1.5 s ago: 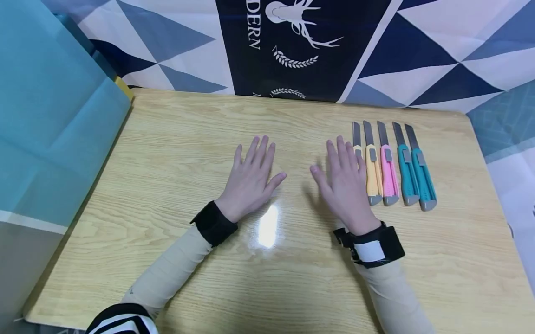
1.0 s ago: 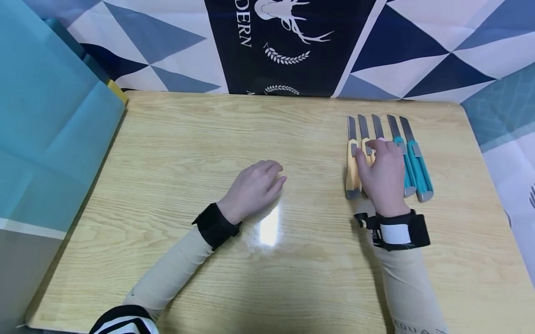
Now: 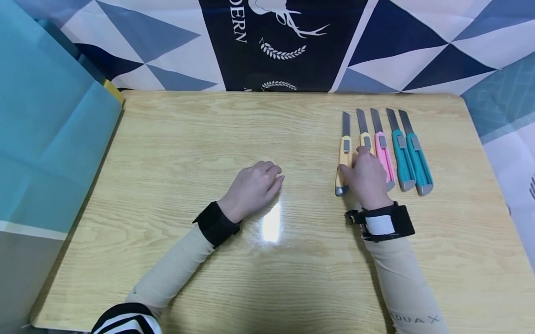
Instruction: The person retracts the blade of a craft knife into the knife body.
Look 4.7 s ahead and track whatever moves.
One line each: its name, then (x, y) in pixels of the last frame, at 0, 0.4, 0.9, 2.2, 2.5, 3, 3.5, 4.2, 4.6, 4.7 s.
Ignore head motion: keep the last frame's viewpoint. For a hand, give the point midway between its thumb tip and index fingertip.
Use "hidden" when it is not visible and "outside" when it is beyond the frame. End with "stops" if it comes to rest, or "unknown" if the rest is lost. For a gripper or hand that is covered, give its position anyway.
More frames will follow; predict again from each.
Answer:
yellow craft knife: (344, 161) (331, 164) (313, 156) (280, 147) (286, 151) (296, 157) (295, 157) (294, 160) stops
left hand: (289, 176) (284, 173) (285, 168) (295, 178) (298, 182) (304, 186) stops
right hand: (357, 161) (347, 171) (335, 162) (303, 147) (311, 138) (313, 143) (310, 144) (307, 145) stops

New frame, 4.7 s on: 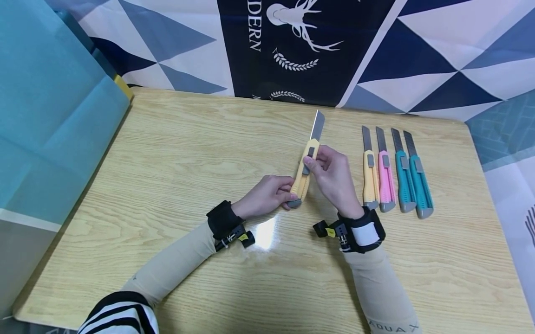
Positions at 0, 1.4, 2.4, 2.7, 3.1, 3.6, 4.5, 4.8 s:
yellow craft knife: (305, 170) (310, 159) (309, 161) (308, 162) (306, 159) (307, 155) stops
left hand: (308, 195) (305, 187) (305, 189) (305, 190) (303, 187) stops

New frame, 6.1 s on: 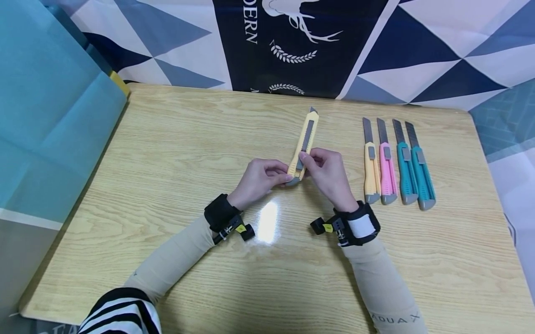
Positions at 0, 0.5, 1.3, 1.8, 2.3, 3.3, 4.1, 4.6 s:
yellow craft knife: (304, 147) (301, 147) (300, 146) (299, 144) (288, 154) (260, 149) stops
left hand: (300, 175) (300, 174) (298, 173) (297, 168) (292, 162) (263, 150) stops
right hand: (309, 158) (306, 159) (305, 160) (304, 159) (296, 162) (298, 164) unknown

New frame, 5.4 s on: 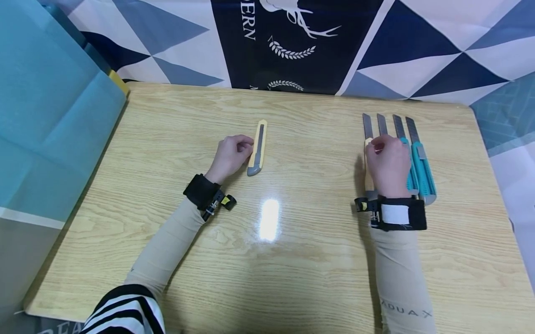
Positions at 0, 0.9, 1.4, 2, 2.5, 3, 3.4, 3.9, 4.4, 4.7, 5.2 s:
yellow craft knife: (368, 148) (364, 166) (364, 168) (353, 162) (322, 153) (312, 153) (312, 152) (319, 159) stops
left hand: (260, 145) (260, 145) (265, 142) (282, 152) (298, 168) (306, 178) (305, 180) (307, 187) stops
right hand: (380, 143) (378, 158) (372, 162) (362, 151) (331, 145) (321, 146) (320, 146) (329, 141) (328, 145) (326, 144) (323, 145)

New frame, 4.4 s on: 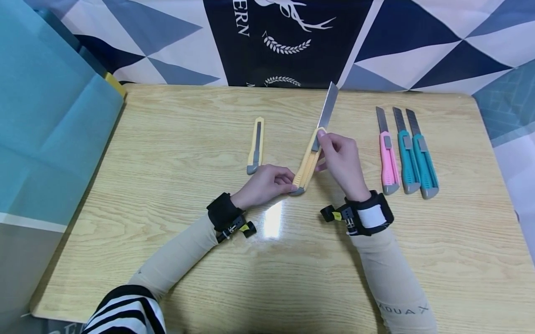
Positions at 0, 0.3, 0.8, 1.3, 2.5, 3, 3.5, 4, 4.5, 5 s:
yellow craft knife: (309, 160) (309, 160) (308, 159) (308, 158) (308, 156) (306, 155) (305, 154) (305, 150) stops
right hand: (325, 141) (323, 140) (320, 141) (320, 140) (317, 144) (314, 145) (313, 148) stops

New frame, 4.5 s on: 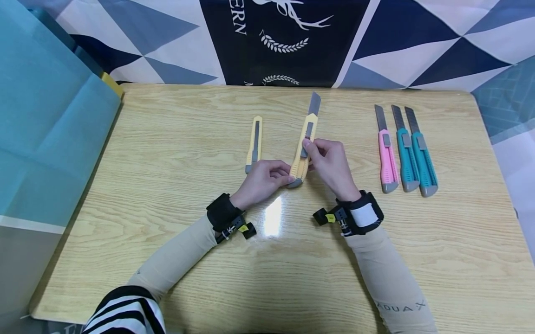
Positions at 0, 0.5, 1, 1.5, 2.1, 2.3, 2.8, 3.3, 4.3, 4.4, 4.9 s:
right hand: (311, 146) (309, 148) (307, 148) (308, 147) (308, 150) (306, 151) (306, 152) (305, 151) (302, 154) stops

